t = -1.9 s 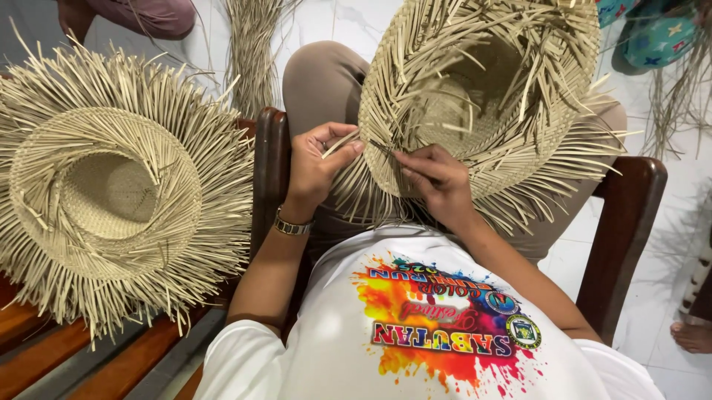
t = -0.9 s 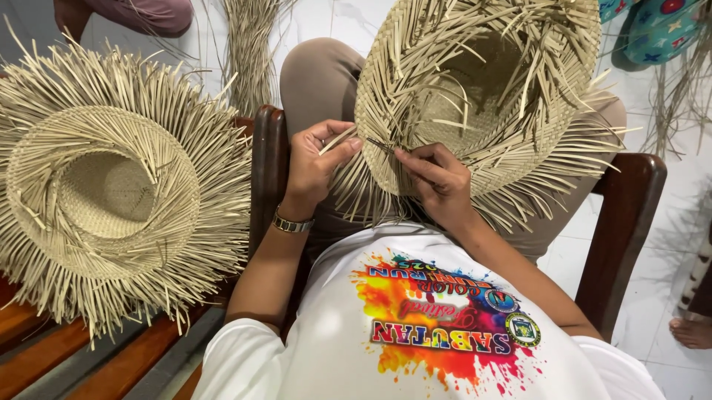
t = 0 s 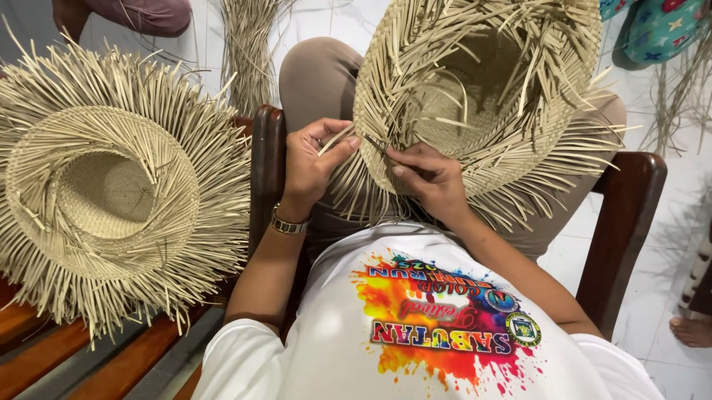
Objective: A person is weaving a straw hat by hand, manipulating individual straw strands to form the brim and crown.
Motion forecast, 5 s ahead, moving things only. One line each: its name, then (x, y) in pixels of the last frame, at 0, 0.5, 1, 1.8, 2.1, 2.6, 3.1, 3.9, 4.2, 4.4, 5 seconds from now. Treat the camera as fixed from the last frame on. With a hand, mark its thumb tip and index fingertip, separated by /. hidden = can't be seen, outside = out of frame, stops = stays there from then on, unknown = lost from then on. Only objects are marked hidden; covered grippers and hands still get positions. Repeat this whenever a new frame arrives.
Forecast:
left hand: (356, 139)/(351, 125) (357, 137)/(357, 127) (354, 131)/(358, 128) (349, 126)/(356, 127) (352, 133)/(359, 134) (318, 139)/(340, 137) (354, 139)/(351, 136) (348, 127)/(349, 129) (348, 126)/(348, 128) (347, 126)/(349, 130) (358, 140)/(355, 135)
right hand: (395, 168)/(390, 152) (402, 159)/(389, 146) (400, 157)/(386, 144) (393, 160)/(383, 146) (405, 153)/(384, 148) (397, 155)/(387, 144) (391, 160)/(386, 148) (389, 157)/(383, 143) (388, 158)/(383, 143) (388, 159)/(383, 144) (384, 157)/(378, 140)

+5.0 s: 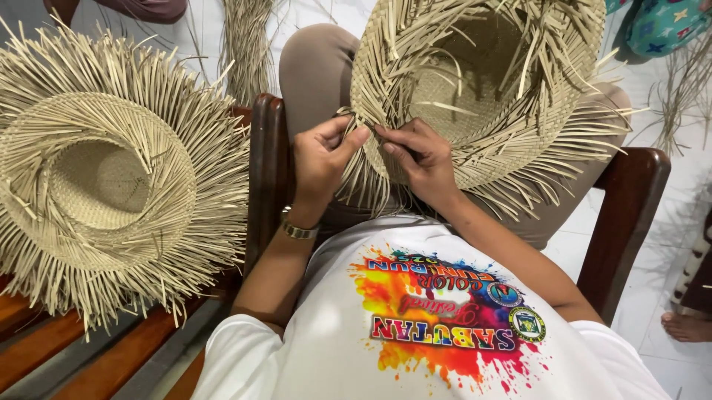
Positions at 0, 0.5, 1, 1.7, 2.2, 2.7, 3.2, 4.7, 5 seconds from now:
partly woven straw hat: (476, 77) (477, 81) (476, 81) (475, 78) (476, 79) (473, 77) (475, 76) (484, 104) (485, 108)
thin metal weaving needle: (370, 127) (372, 131) (372, 132) (375, 134) (385, 140) (387, 143) (381, 141) (441, 143) (445, 146)
left hand: (361, 127)/(357, 122) (358, 121)/(361, 126) (358, 120)/(361, 126) (356, 117)/(359, 121) (354, 119)/(356, 115) (349, 118)/(351, 113) (359, 118)/(355, 110) (375, 77)/(375, 76) (370, 70)/(371, 76)
right hand: (387, 145)/(381, 127) (393, 151)/(380, 138) (396, 151)/(378, 137) (404, 155)/(385, 141) (409, 163)/(395, 149) (409, 165)/(395, 150) (405, 164)/(390, 150) (441, 167)/(453, 187) (446, 166)/(455, 189)

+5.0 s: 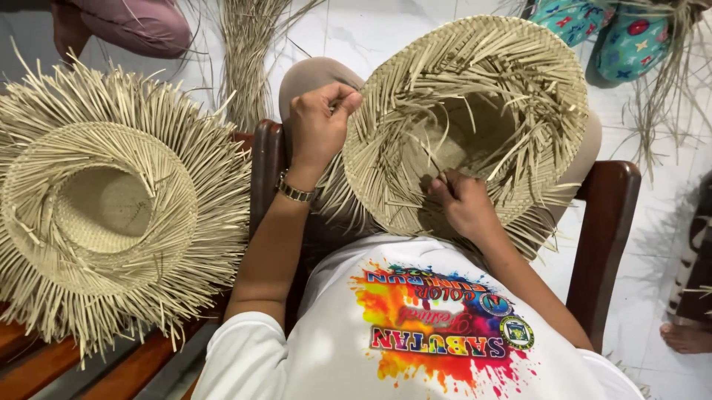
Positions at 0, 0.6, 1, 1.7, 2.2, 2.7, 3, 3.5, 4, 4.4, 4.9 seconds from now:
thin metal weaving needle: (432, 162) (429, 159) (369, 148) (367, 150) (366, 148) (365, 151) (362, 147) (362, 147) (365, 148) stops
left hand: (360, 96)/(361, 100) (351, 132)/(349, 125) (348, 137)/(352, 131) (346, 135)/(351, 130) (348, 131)/(351, 130) (348, 133)/(349, 132) (348, 133)/(349, 130) (348, 134)/(349, 130) (339, 129)/(347, 135) (338, 131)/(346, 135) (313, 124)/(331, 132)
right hand: (433, 181)/(443, 202) (435, 178)/(431, 171) (386, 175)/(380, 155) (377, 179)/(378, 157) (378, 174)/(378, 153) (375, 177)/(374, 159) (373, 175)/(374, 155) (373, 173)/(373, 151) (374, 167)/(373, 150) stops

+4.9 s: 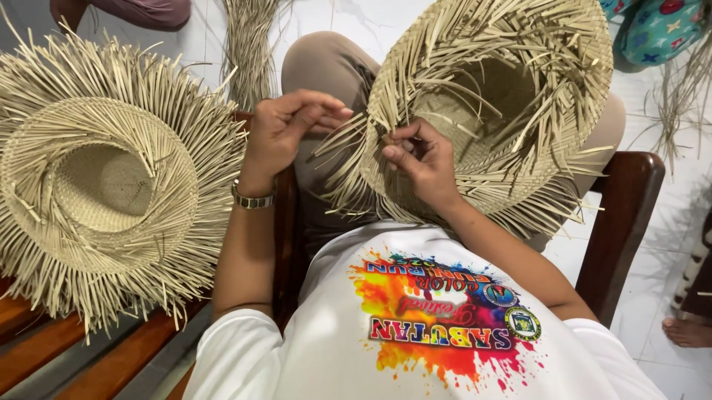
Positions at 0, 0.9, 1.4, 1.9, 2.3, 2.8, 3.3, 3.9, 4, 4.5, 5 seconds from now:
left hand: (324, 107)/(344, 116) (353, 113)/(354, 110) (352, 111)/(355, 109) (358, 107)/(357, 108) (355, 109)/(359, 106) (364, 108)/(363, 104) (352, 108)/(357, 104) (372, 119)/(364, 109) (365, 113)/(361, 109) (361, 112)/(360, 114) (359, 108)/(356, 108)
right hand: (385, 150)/(391, 136) (387, 151)/(391, 139) (388, 150)/(392, 138) (387, 150)/(393, 141) (392, 147)/(396, 138) (390, 147)/(397, 139) (389, 146)/(394, 136) (384, 143)/(386, 135) (383, 144)/(383, 137) (396, 150)/(384, 135) (402, 163)/(384, 142)

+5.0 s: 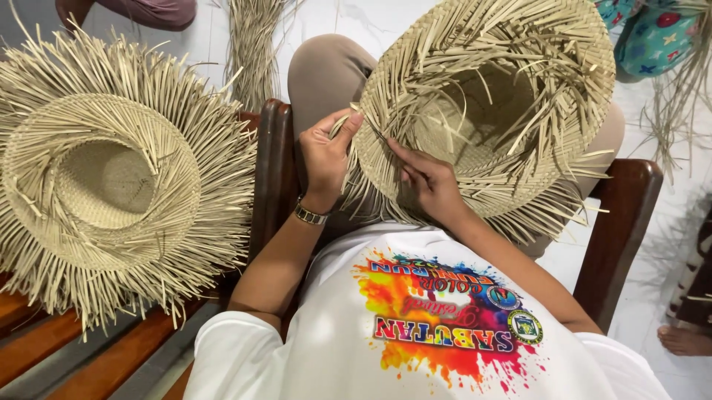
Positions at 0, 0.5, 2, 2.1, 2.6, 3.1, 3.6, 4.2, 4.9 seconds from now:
thin metal weaving needle: (377, 131) (383, 137) (392, 145) (388, 143) (380, 136) (378, 135) stops
left hand: (362, 108)/(359, 108) (363, 108)/(360, 105) (364, 118)/(363, 117) (364, 122)/(363, 117) (361, 130)/(364, 122) (361, 127)/(364, 122) (362, 122)/(365, 119) stops
right hand: (403, 164)/(386, 142) (412, 175)/(398, 152) (408, 165)/(420, 148) (407, 168)/(407, 149) (402, 166)/(389, 147) (411, 169)/(389, 145) (408, 169)/(386, 144) stops

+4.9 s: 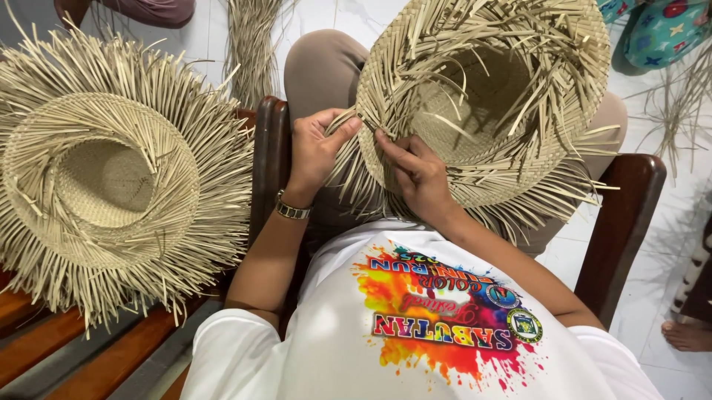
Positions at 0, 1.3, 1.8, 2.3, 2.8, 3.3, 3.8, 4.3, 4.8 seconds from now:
left hand: (361, 114)/(362, 114) (354, 111)/(360, 115) (348, 124)/(360, 121) (356, 124)/(358, 125) (347, 107)/(349, 108) (349, 104)/(353, 107) (347, 119)/(345, 119) (366, 108)/(363, 105) (360, 113)/(360, 113)
right hand: (396, 159)/(380, 138) (389, 152)/(376, 132) (387, 142)/(374, 122) (384, 142)/(377, 118) (383, 143)/(376, 120) (382, 143)/(375, 122) (383, 141)/(375, 121) (388, 149)/(378, 126) (397, 154)/(383, 134)

